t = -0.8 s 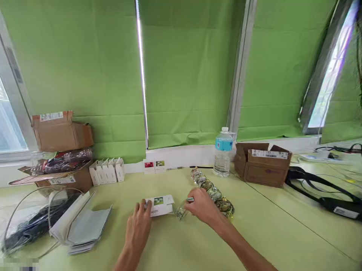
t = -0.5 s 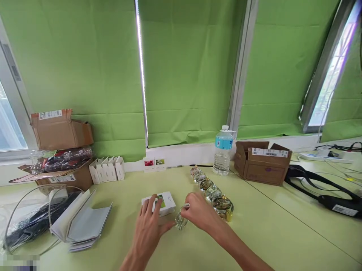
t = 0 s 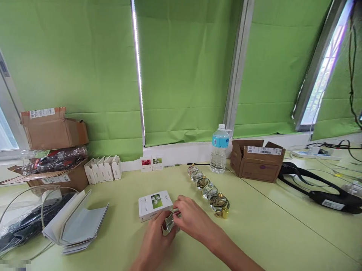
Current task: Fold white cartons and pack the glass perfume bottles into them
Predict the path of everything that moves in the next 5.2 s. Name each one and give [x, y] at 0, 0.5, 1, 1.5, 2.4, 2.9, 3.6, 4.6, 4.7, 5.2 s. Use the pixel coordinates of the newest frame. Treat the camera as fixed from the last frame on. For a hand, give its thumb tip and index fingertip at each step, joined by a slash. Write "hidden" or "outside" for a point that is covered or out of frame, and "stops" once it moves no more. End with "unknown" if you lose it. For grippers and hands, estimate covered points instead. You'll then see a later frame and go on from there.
clear oval glass perfume bottle: [170, 223] [171, 222] [172, 221] [174, 219] [168, 216] stops
silver perfume cap: [176, 212] [173, 208] [175, 205] [179, 199] [182, 198] [179, 198] [184, 210] stops
left hand: [174, 227]/[176, 220] [171, 226]/[174, 216] [172, 226]/[174, 215] [173, 226]/[174, 214] [168, 220]/[168, 214] [168, 221]/[168, 213] [169, 219]/[166, 211] [151, 207]/[151, 199] [152, 210]/[151, 197] [151, 214]/[150, 198]
right hand: [178, 214]/[176, 217] [173, 212]/[172, 213] [174, 211]/[171, 207] [176, 203]/[174, 199] [179, 200]/[175, 198] [173, 199]/[171, 199] [197, 218]/[196, 220] [197, 208]/[195, 210] [195, 209]/[191, 207] [174, 222]/[169, 204]

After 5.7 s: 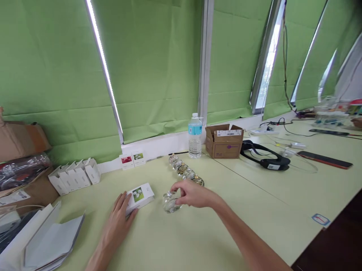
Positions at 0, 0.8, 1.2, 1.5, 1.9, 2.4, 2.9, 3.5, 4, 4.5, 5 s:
white carton with green picture: [139, 196] [139, 196] [139, 196] [139, 196] [139, 196] [139, 196] [139, 196] [139, 196] [139, 196] [138, 197] [139, 204]
clear oval glass perfume bottle: [171, 202] [201, 194] stops
silver perfume cap: [166, 198] [166, 198] [166, 198] [166, 198] [178, 199] [196, 199] [197, 202] [199, 205] stops
small silver bottle fitting: [173, 198] [173, 198] [173, 198] [173, 198] [173, 198] [173, 198] [171, 199] [204, 211] [206, 206] stops
left hand: [134, 209]/[131, 195] [134, 209]/[131, 194] [134, 208]/[131, 194] [134, 209]/[131, 194] [134, 209]/[131, 195] [134, 209]/[131, 195] [134, 209]/[131, 195] [135, 209]/[131, 195] [135, 209]/[131, 195] [133, 206]/[132, 196] [131, 198]/[131, 196]
right hand: [177, 205]/[172, 196] [208, 195]/[202, 188] [205, 184]/[203, 179] [174, 203]/[168, 195] [176, 206]/[170, 208] [205, 205]/[196, 210] [181, 210]/[171, 204] [211, 227]/[203, 225] [215, 230]/[207, 217] [165, 226]/[159, 218] [157, 198]/[157, 204]

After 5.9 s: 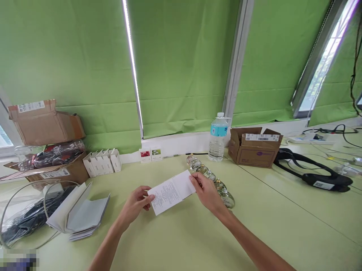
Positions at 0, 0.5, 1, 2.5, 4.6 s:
white carton with green picture: [163, 196] [157, 199] [171, 209] [152, 200] [152, 200]
white cardboard insert: [183, 184] [187, 176] [179, 191] [164, 186] [83, 205]
left hand: [154, 195]/[154, 192] [146, 192]/[145, 194] [162, 205]/[166, 186] [160, 196]/[150, 177] [70, 204]/[67, 197]
right hand: [191, 178]/[190, 183] [202, 170]/[199, 173] [192, 178]/[189, 183] [182, 192]/[179, 184] [174, 211]/[169, 215]

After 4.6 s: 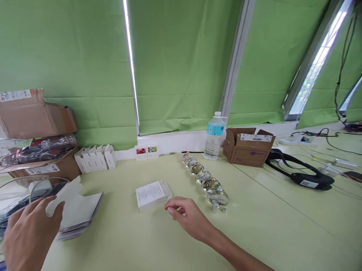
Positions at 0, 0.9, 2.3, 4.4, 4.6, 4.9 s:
white carton with green picture: [151, 195] [151, 195] [145, 181] [117, 156] stops
white carton with red picture: [141, 153] [141, 153] [141, 153] [140, 152] [140, 153] [160, 192]
left hand: [58, 203]/[55, 195] [141, 201]/[136, 181] [145, 189]/[140, 187] [145, 155]/[144, 151] [146, 159]/[145, 156] [161, 182]/[157, 178]
right hand: [170, 209]/[165, 213] [169, 210]/[164, 215] [174, 200]/[172, 187] unknown

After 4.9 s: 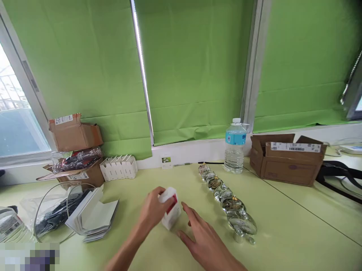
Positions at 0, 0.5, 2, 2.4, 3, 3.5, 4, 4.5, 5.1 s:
white carton with red picture: [170, 208] [169, 234] [177, 234] [173, 228] [167, 240] [161, 242] [171, 238] [181, 236] [167, 234]
glass perfume bottle with gold cap: hidden hidden hidden hidden hidden [166, 223] [175, 228] hidden hidden
left hand: [171, 198]/[168, 193] [178, 252]/[173, 212] [184, 245]/[179, 216] [180, 244]/[165, 209] [168, 233]/[172, 219] [167, 234]/[166, 220] [174, 243]/[166, 223] [176, 245]/[180, 230] [179, 247]/[185, 223]
right hand: [184, 233]/[181, 206] [177, 237]/[168, 221] [184, 243]/[178, 240] [186, 218]/[178, 212] [184, 222]/[179, 219] [181, 251]/[177, 245] [184, 220]/[185, 236] [181, 233]/[183, 233] [180, 238]/[173, 231]

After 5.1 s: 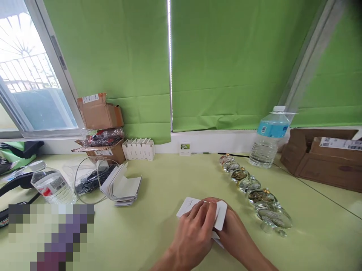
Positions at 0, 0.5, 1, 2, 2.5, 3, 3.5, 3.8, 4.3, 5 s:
white carton with red picture: [197, 212] [195, 210] [194, 209] [194, 200] [192, 197] [186, 194] [183, 192] [183, 192] [174, 189] [173, 188]
glass perfume bottle with gold cap: hidden hidden hidden [213, 207] [210, 206] [205, 202] [205, 201] [205, 200] [206, 206] [201, 213]
left hand: [209, 224]/[217, 205] [208, 222]/[215, 204] [202, 221]/[215, 205] [189, 208]/[201, 196] [188, 203]/[197, 193] [183, 201]/[191, 191] [177, 199]/[184, 187] [195, 209]/[195, 188] [185, 203]/[196, 192] [203, 214]/[208, 205]
right hand: [209, 218]/[200, 210] [207, 216]/[200, 203] [203, 217]/[199, 204] [211, 209]/[208, 206] [216, 209]/[210, 208] [215, 207]/[216, 214] [215, 205]/[217, 214] [216, 205]/[217, 211] [219, 206]/[223, 214] [216, 206]/[217, 209]

